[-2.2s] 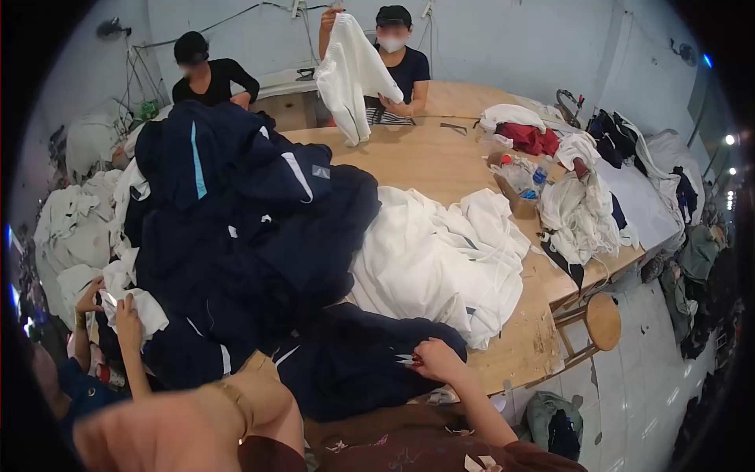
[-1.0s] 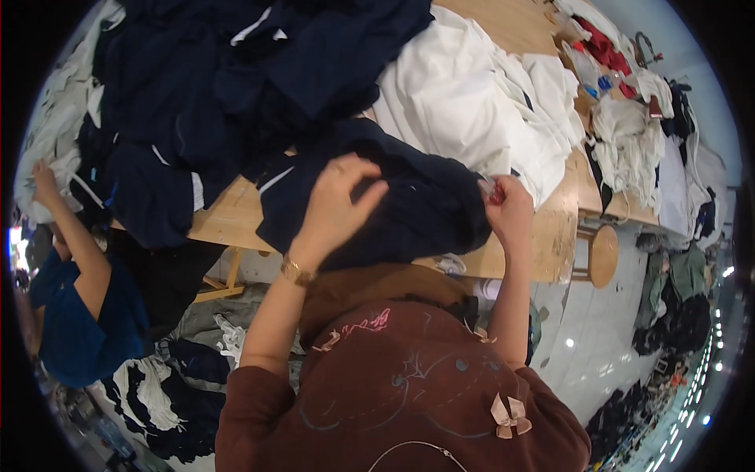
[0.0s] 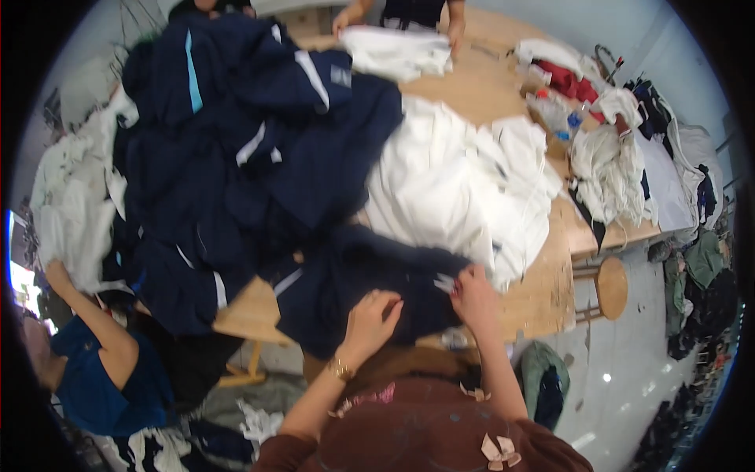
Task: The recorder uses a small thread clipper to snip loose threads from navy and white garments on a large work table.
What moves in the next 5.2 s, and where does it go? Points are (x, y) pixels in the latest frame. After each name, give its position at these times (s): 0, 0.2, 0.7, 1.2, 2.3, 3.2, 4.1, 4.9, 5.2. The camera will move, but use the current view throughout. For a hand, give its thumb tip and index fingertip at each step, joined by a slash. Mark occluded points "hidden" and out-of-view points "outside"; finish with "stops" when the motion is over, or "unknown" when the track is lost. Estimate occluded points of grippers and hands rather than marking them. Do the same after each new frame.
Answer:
small red thread clipper: (448, 284) (469, 275) (644, 306) (555, 236) (400, 305) (457, 270) (488, 274) (448, 263) (453, 265)
navy shorts with white stripes: (372, 283) (373, 295) (403, 317) (411, 269) (426, 249) (427, 258) (417, 260) (426, 260) (428, 259)
left hand: (397, 304)/(395, 300) (373, 297)/(362, 284) (294, 396)/(211, 359) (363, 238)/(358, 200) (342, 279)/(333, 278) (324, 291)/(314, 275) (312, 275)/(300, 266) (392, 298)/(382, 290) (360, 270)/(363, 275)
right hand: (454, 291)/(462, 283) (471, 280)/(475, 271) (611, 288)/(619, 294) (534, 228)/(533, 232) (392, 306)/(397, 302) (445, 267)/(456, 268) (473, 273)/(477, 273) (414, 266)/(442, 279) (427, 256)/(437, 268)

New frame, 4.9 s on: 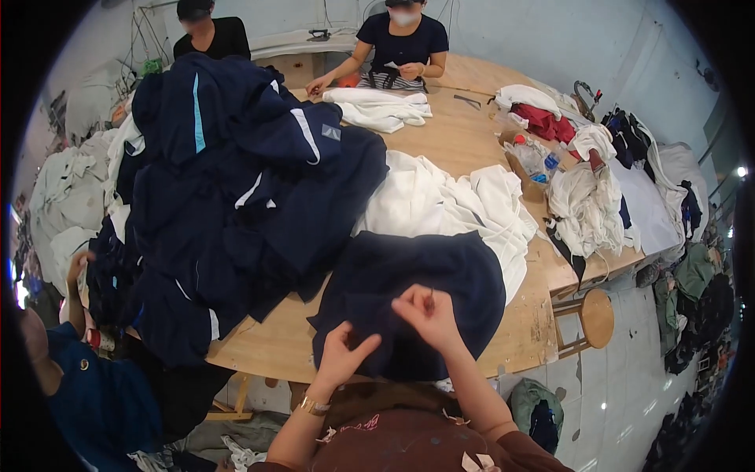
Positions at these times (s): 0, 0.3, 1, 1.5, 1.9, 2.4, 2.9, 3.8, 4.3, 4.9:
small red thread clipper: (427, 303) (433, 305) (450, 305) (397, 369) (431, 346) (488, 302) (482, 279) (423, 358) (562, 299) (509, 297)
navy shorts with white stripes: (407, 301) (410, 300) (400, 302) (403, 301) (402, 299) (403, 296) (406, 297) (390, 311) (206, 160) (230, 100)
left hand: (376, 335)/(367, 328) (347, 309)/(349, 314) (299, 279)/(291, 260) (369, 367)/(361, 364) (399, 356)/(391, 332) (363, 318)/(361, 312) (360, 344)/(353, 319) (424, 357)/(412, 316) (124, 70)/(139, 60) (384, 301)/(371, 301)
right hand: (396, 306)/(422, 317) (409, 298)/(418, 308) (426, 299)/(429, 302) (397, 372)/(401, 364) (406, 349)/(412, 345) (473, 297)/(468, 300) (469, 273)/(462, 274) (399, 386)/(403, 375) (553, 292)/(542, 278) (497, 288)/(490, 284)

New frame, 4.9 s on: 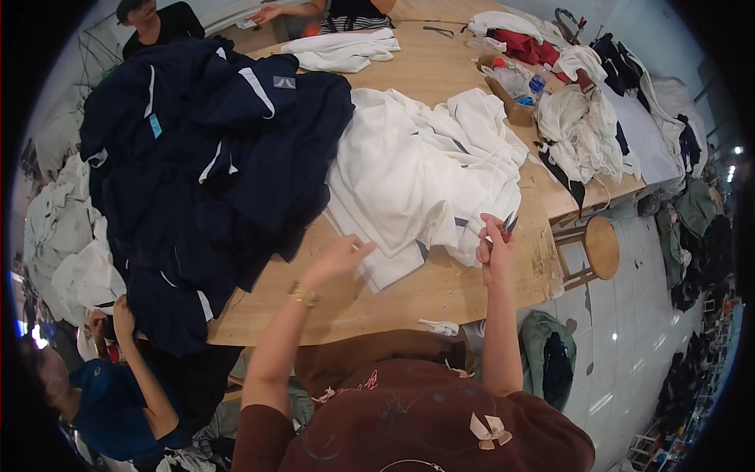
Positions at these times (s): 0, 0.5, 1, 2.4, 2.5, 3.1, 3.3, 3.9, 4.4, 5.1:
small red thread clipper: (505, 230) (484, 233) (403, 238) (418, 234) (416, 234) (417, 234) (445, 234) (531, 235) (430, 255) (411, 250)
navy shorts with white stripes: (269, 112) (269, 112) (269, 112) (269, 117) (267, 118) (285, 105) (302, 109) (355, 259) (336, 273) (323, 262)
white garment with dark stripes: (401, 195) (408, 206) (396, 199) (411, 178) stops
left hand: (372, 248)/(359, 249) (376, 267)/(363, 266) (238, 182)/(231, 157) (296, 146)/(274, 129) (292, 144)/(270, 128) (281, 82)/(286, 90) unknown
right hand: (491, 221)/(483, 217) (465, 227)/(460, 225) (405, 238)/(397, 219) (420, 232)/(416, 217) (420, 232)/(415, 217) (419, 231)/(415, 217) (423, 228)/(423, 216) (518, 224)/(514, 217) (408, 258)/(406, 247) (393, 258)/(391, 269)

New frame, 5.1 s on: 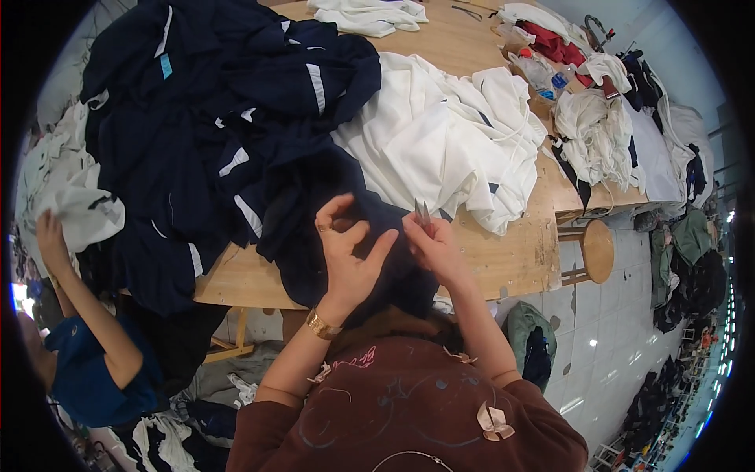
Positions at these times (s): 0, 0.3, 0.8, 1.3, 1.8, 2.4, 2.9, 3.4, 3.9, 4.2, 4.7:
small red thread clipper: (423, 217) (424, 215) (426, 209) (392, 233) (421, 219) (404, 226) (403, 226) (401, 227) (419, 221) (427, 218) (448, 229)
navy shorts with white stripes: (330, 218) (332, 216) (331, 216) (330, 215) (329, 216) (329, 217) (330, 217) (330, 215) (330, 236) (337, 241) (344, 242)
left hand: (389, 235)/(374, 232) (385, 236)/(376, 226) (378, 237)/(379, 226) (371, 240)/(369, 235) (375, 234)/(372, 224) (375, 237)/(374, 225) (377, 234)/(371, 225) (378, 234)/(373, 224) (430, 294)/(423, 275) (397, 286)/(387, 281) (291, 253)/(278, 259)
right hand: (404, 223)/(400, 234) (401, 217)/(395, 217) (401, 212)/(400, 208) (401, 230)/(394, 214) (406, 217)/(407, 206) (396, 227)/(400, 214) (409, 221)/(412, 223) (393, 236)/(406, 231) (436, 206)/(439, 211) (403, 217)/(430, 216) (424, 238)/(449, 235)

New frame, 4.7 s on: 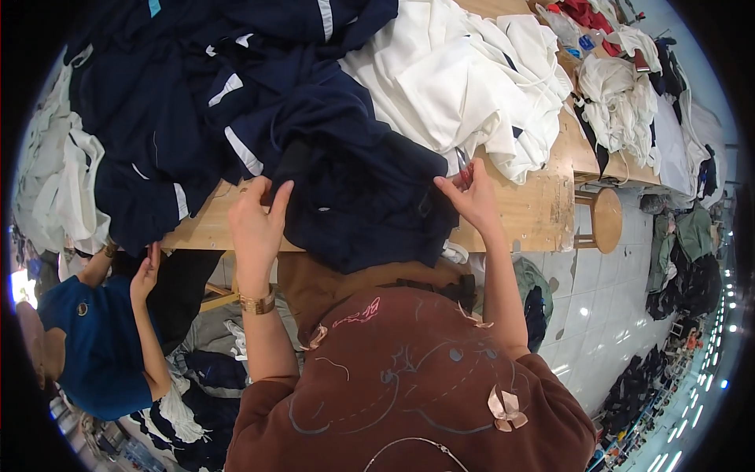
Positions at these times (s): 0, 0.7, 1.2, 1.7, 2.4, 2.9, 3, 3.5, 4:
small red thread clipper: (464, 171) (467, 168) (445, 159) (387, 189) (410, 133) (380, 116) (393, 106) (465, 98) (595, 126)
navy shorts with white stripes: (348, 177) (352, 177) (351, 170) (344, 160) (342, 170) (339, 170) (340, 164) (365, 150) (386, 150)
left hand: (288, 188)/(272, 196) (338, 221)/(332, 210) (339, 159)/(335, 164) (346, 152)/(342, 156) (387, 224)/(377, 220) (294, 121)/(279, 105) (308, 121)/(289, 101) (335, 140)/(322, 103) (348, 136)/(342, 122)
right hand: (437, 178)/(464, 177) (446, 172)/(467, 167) (433, 164)/(444, 172) (383, 201)/(406, 198) (386, 151)/(416, 133) (367, 125)/(382, 105) (379, 114)/(394, 95) (424, 89)/(454, 92) (534, 85)/(571, 99)

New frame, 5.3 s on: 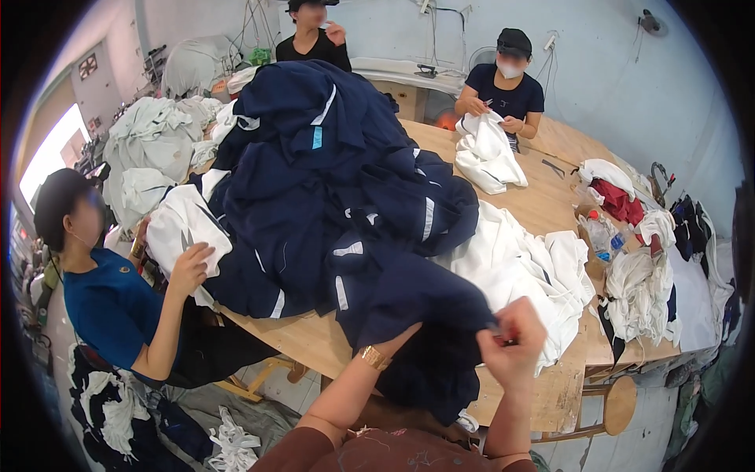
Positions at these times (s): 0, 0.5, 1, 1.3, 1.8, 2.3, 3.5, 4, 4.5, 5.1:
small red thread clipper: (501, 337) (587, 349) (462, 361) (432, 378) (488, 342) (443, 370) hidden (430, 386) (459, 392) (470, 362)
navy shorts with white stripes: (419, 321) (471, 335) (415, 329) (409, 330) (402, 338) (402, 336) (360, 349) (404, 344) (399, 338) (391, 346)
left hand: (423, 309)/(419, 280) (489, 341)/(492, 322) (432, 314)/(448, 306) (364, 297)/(399, 296) (314, 301)/(352, 293) (382, 334)/(380, 325) (200, 320)/(232, 306) (311, 327)/(296, 313) (429, 374)/(433, 358) (352, 327)/(349, 322)
right hand: (485, 329)/(503, 336) (573, 327)/(584, 348) (470, 350)/(477, 357) (423, 366)/(440, 371) (474, 334)/(464, 343) (434, 362)/(435, 359) (426, 326)/(432, 326) (432, 373)/(424, 364) (443, 388)/(441, 378) (460, 360)/(463, 352)

